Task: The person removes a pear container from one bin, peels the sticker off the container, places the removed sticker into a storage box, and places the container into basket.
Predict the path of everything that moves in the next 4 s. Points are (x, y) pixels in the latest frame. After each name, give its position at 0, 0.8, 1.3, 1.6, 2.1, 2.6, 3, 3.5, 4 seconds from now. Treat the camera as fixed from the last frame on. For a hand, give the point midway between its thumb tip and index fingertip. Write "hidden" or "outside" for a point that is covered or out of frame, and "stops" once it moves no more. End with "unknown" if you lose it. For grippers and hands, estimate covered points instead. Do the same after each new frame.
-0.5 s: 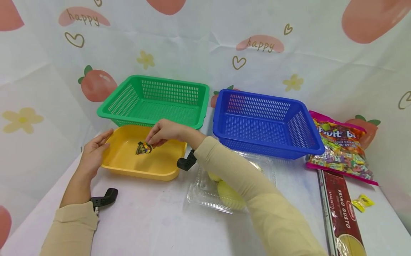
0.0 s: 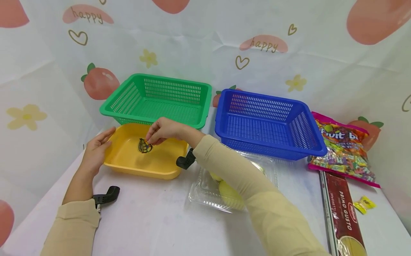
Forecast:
black and gold sticker: (145, 146) (157, 155) stops
left hand: (107, 133) (107, 133) (107, 132) (106, 130) (100, 121) (119, 119) (138, 123) (157, 129) (172, 136)
right hand: (144, 142) (144, 141) (143, 139) (145, 140) (160, 129) (183, 130) (197, 133) (228, 145) (250, 159)

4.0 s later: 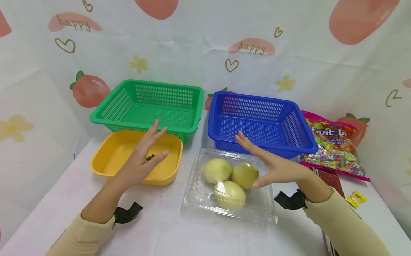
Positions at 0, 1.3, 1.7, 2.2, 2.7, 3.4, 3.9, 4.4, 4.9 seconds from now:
left hand: (164, 140) (197, 167) (204, 175) (206, 179) (208, 184) (207, 185) stops
right hand: (242, 160) (260, 186) (261, 190) (257, 189) (254, 193) (252, 194) stops

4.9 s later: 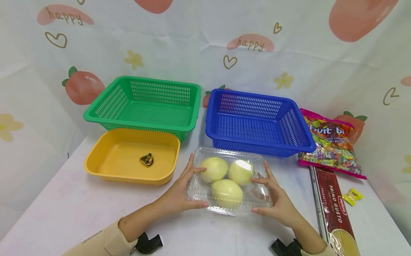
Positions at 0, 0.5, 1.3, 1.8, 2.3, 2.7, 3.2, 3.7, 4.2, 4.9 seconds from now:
clear plastic container of three pears: (229, 181) (230, 181) (230, 178) (228, 171) (223, 163) (218, 157) (211, 145) (199, 124) (186, 105) (166, 91)
right hand: (251, 196) (256, 198) (257, 195) (256, 185) (250, 176) (245, 168) (237, 153) (224, 128) (212, 105) (191, 85)

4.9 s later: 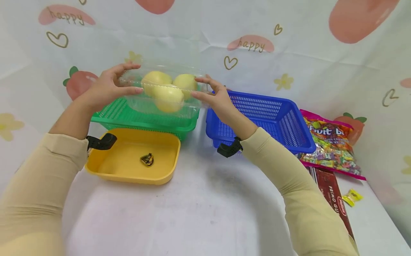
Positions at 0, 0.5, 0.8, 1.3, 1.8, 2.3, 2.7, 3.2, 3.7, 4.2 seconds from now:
clear plastic container of three pears: (167, 90) (159, 92) (158, 96) (155, 101) (156, 110) stops
left hand: (137, 76) (130, 75) (129, 78) (128, 82) (130, 91) (131, 95) (132, 99) (133, 102) (133, 102) (134, 97)
right hand: (192, 85) (182, 82) (179, 85) (175, 91) (176, 100) (172, 104) (166, 109) (164, 112) (165, 112) (167, 109)

